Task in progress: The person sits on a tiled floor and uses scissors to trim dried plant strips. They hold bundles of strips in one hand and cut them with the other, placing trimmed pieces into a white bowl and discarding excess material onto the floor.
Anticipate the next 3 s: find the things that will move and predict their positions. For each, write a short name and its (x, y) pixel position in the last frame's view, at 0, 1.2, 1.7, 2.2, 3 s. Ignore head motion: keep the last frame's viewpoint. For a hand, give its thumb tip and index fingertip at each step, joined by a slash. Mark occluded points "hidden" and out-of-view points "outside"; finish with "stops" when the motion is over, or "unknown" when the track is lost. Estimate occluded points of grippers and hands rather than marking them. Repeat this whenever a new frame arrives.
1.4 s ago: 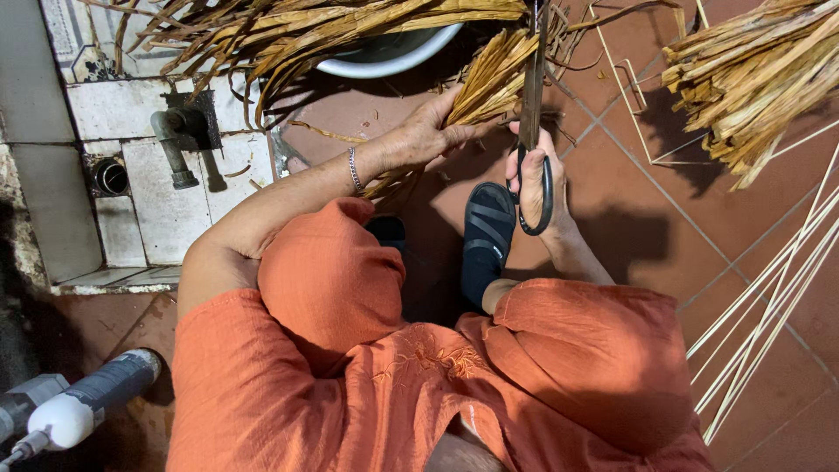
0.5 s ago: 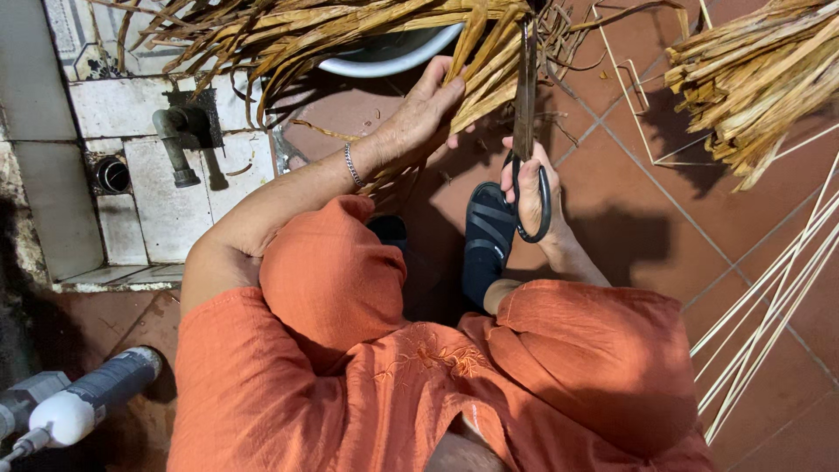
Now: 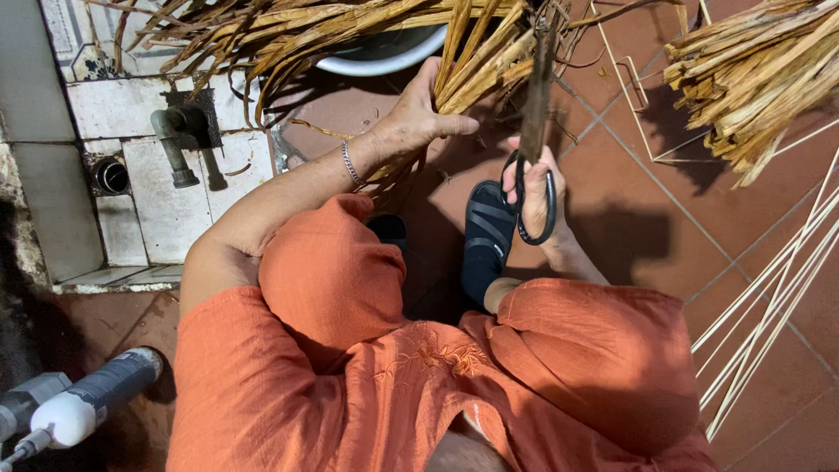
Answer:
black-handled scissors: (532, 138) (567, 119) (519, 152) (518, 145) (522, 152)
thick bundle of dried plant strips: (439, 111) (438, 111) (440, 117) (453, 80) (456, 126)
left hand: (475, 122)/(461, 67) (461, 97)/(466, 82) (461, 101)/(465, 87) (478, 106)/(480, 68) (473, 137)/(475, 136)
right hand: (544, 168)/(512, 143) (546, 140)/(559, 116) (516, 175)/(532, 142) (492, 85)/(499, 83) (548, 26)/outside

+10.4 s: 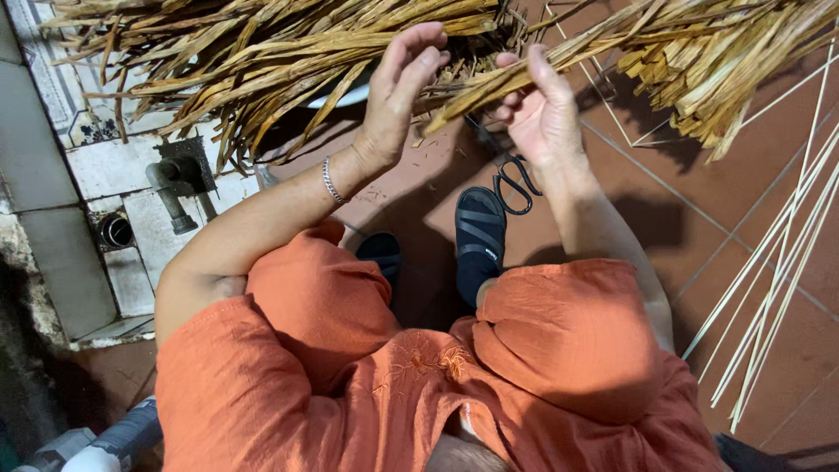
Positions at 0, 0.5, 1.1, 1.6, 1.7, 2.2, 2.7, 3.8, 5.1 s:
black-handled scissors: (501, 160) (501, 160) (501, 160) (501, 160) (501, 160) (501, 160) (501, 160) (497, 156) (515, 131)
thin bundle of dried plant strips: (564, 55) (563, 57) (560, 57) (556, 62) (547, 65) (510, 99) (478, 133) (415, 111) (394, 104)
left hand: (428, 60)/(437, 33) (455, 105)/(446, 88) (442, 84)/(443, 73) (449, 132)/(430, 124) (446, 140)/(431, 128) (386, 195)/(384, 191) (372, 215)/(381, 182) (442, 64)/(445, 79) (416, 53)/(407, 47)
right hand: (538, 52)/(533, 54) (542, 52)/(538, 51) (523, 64)/(522, 60) (497, 80)/(493, 81) (511, 71)/(506, 70) (552, 55)/(545, 47) (489, 100)/(483, 99) (474, 158)/(483, 144) (534, 159)/(498, 135)

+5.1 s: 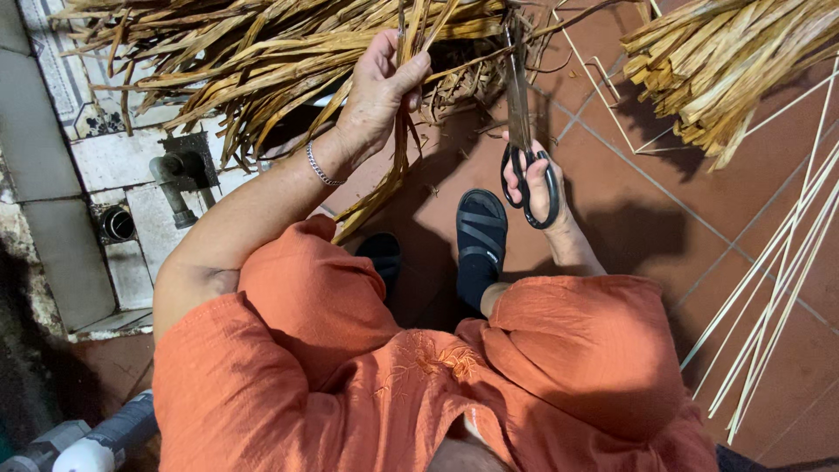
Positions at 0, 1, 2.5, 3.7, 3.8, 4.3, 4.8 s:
black-handled scissors: (520, 135) (529, 139) (508, 149) (530, 136) (522, 137) (517, 119) (520, 118)
thin bundle of dried plant strips: (401, 105) (399, 111) (396, 113) (372, 107) (373, 107) (378, 113) (383, 121)
left hand: (424, 55)/(416, 48) (432, 69)/(431, 75) (433, 69)/(433, 75) (392, 38)/(414, 38) (392, 40)/(414, 40) (403, 61)/(421, 58) (419, 81)/(439, 84)
right hand: (539, 164)/(503, 139) (532, 169)/(526, 123) (514, 171)/(501, 155) (566, 156)/(514, 139) (562, 157)/(508, 141) (562, 138)/(497, 124) (540, 141)/(502, 119)

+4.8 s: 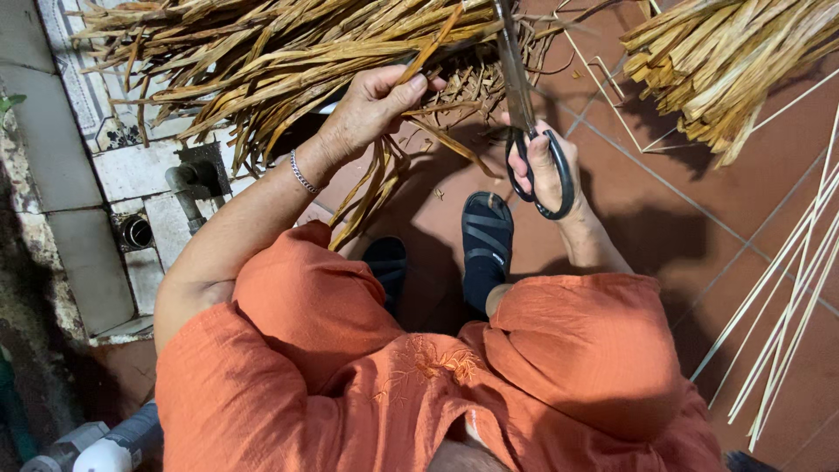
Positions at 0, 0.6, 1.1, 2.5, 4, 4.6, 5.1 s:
black-handled scissors: (523, 118) (545, 116) (512, 154) (516, 165) (515, 170) stops
thin bundle of dried plant strips: (387, 125) (376, 126) (358, 109) (345, 91) (388, 122) (384, 112) (398, 113)
left hand: (421, 84)/(441, 87) (420, 90)/(415, 96) (369, 34)/(384, 46) (364, 40)/(347, 74) (399, 92)/(377, 43) (444, 72)/(439, 60) (424, 58)/(428, 73)
right hand: (543, 140)/(505, 120) (549, 144)/(531, 109) (540, 183)/(505, 146) (497, 196)/(519, 146) (469, 126)/(468, 111) (523, 126)/(536, 109) (512, 186)/(525, 168)

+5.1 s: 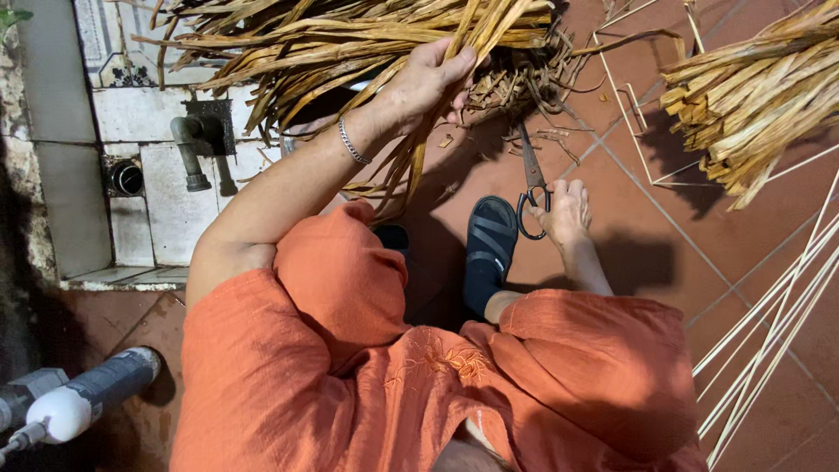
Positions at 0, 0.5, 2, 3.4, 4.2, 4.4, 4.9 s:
black-handled scissors: (535, 178) (537, 179) (543, 138) (526, 153) (539, 153) (527, 155) (536, 146)
thin bundle of dried plant strips: (437, 98) (437, 103) (456, 127) (456, 126) (451, 126) (455, 117) (457, 121)
left hand: (474, 50)/(474, 66) (482, 59)/(482, 61) (498, 108)/(494, 99) (488, 80)/(491, 89) (502, 87)/(511, 64) (492, 85)/(495, 55) (497, 84)/(496, 92)
right hand: (527, 191)/(542, 176) (528, 191)/(545, 172) (546, 166)/(531, 130) (538, 181)/(513, 145) (540, 183)/(522, 144) (534, 184)/(517, 142) (547, 179)/(521, 140)

